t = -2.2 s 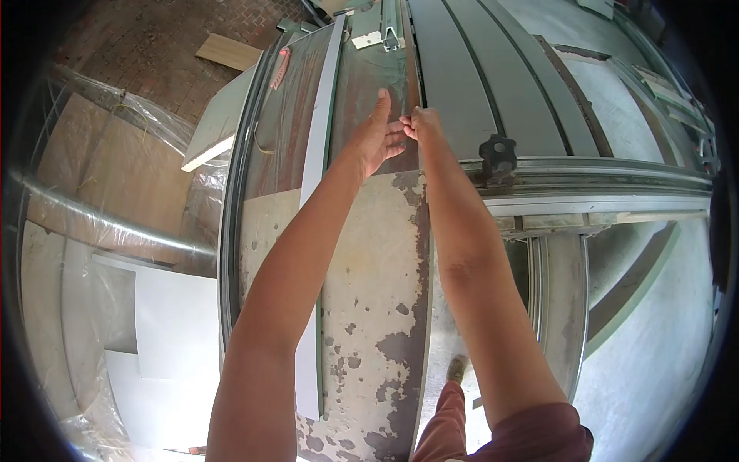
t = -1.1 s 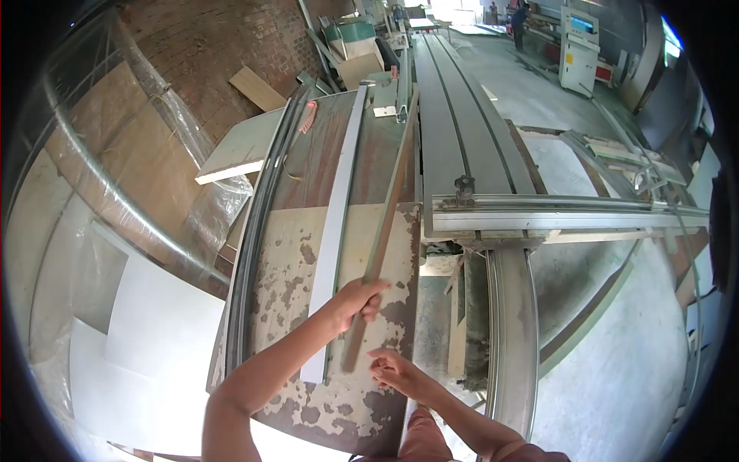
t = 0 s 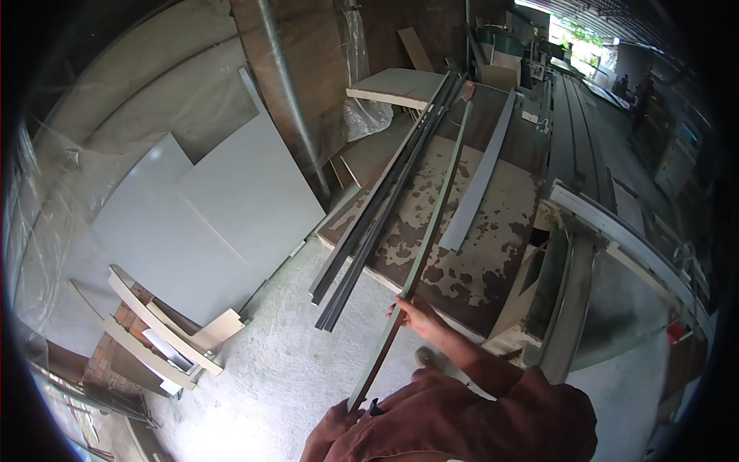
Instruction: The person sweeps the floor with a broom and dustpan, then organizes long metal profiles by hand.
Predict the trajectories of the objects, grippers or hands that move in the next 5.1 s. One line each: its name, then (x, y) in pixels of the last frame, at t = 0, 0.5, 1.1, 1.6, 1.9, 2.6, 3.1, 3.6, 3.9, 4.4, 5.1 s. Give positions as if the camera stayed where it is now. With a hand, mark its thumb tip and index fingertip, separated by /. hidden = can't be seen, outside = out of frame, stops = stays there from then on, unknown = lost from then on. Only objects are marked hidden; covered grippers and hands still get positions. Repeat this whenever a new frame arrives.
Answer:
long thin green-edged wooden strip: (426, 245) (427, 209) (434, 172) (434, 160) (428, 167) hidden hidden hidden hidden hidden hidden
left hand: (360, 412)/(358, 404) (399, 319)/(399, 318) (408, 244)/(399, 246) (339, 361)/(344, 365) (353, 421)/(360, 426) (290, 455)/(303, 433) outside outside outside outside outside
right hand: (398, 298)/(395, 302) (414, 229)/(413, 237) (409, 224)/(407, 232) (421, 180)/(422, 185) (425, 178)/(421, 174) (248, 410)/(237, 402) outside (229, 456)/outside (176, 434)/(181, 435) outside (224, 442)/(226, 437)

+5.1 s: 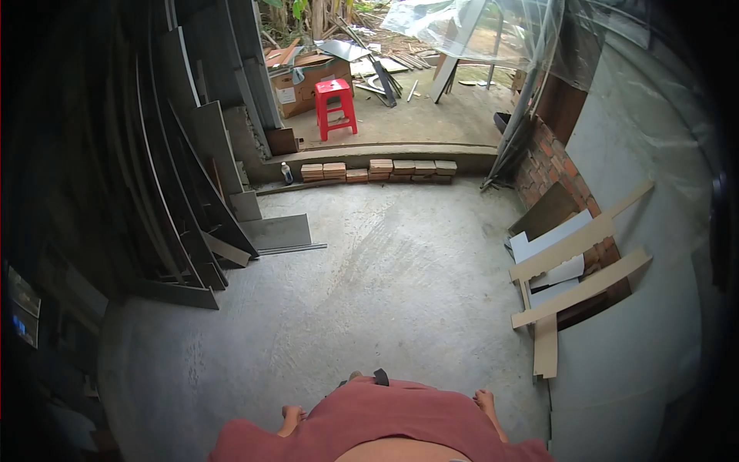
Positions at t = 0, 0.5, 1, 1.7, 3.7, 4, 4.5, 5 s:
left hand: (299, 404)/(299, 406) (361, 330)/(357, 337) (416, 355)/(402, 359) (394, 355)/(388, 359) (384, 193)/(384, 200) (367, 118)/(367, 123) (365, 101)/(366, 105) (368, 70)/(368, 74)
right hand: (476, 392)/(477, 390) (480, 419)/(480, 418) outside (526, 403)/(523, 402) (468, 182)/(468, 183) (449, 126)/(450, 131) (422, 94)/(423, 98) (413, 68)/(413, 72)

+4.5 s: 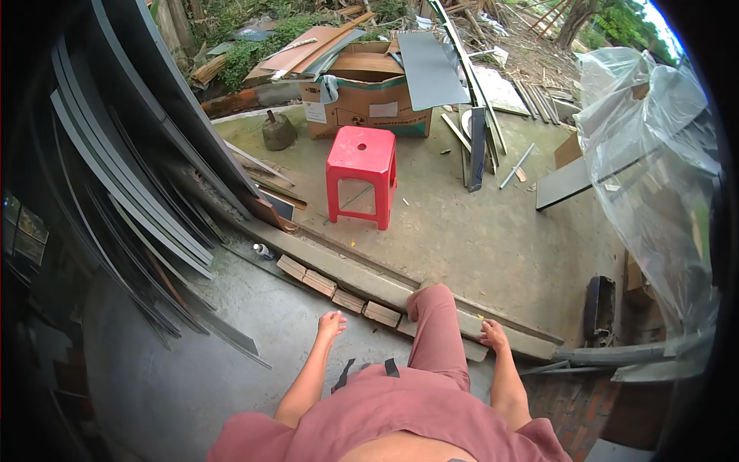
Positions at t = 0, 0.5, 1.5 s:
left hand: (341, 311)/(343, 314) (400, 209)/(400, 216) (357, 125)/(359, 132)
right hand: (484, 323)/(484, 321) (518, 233)/(515, 237) (474, 126)/(472, 132)

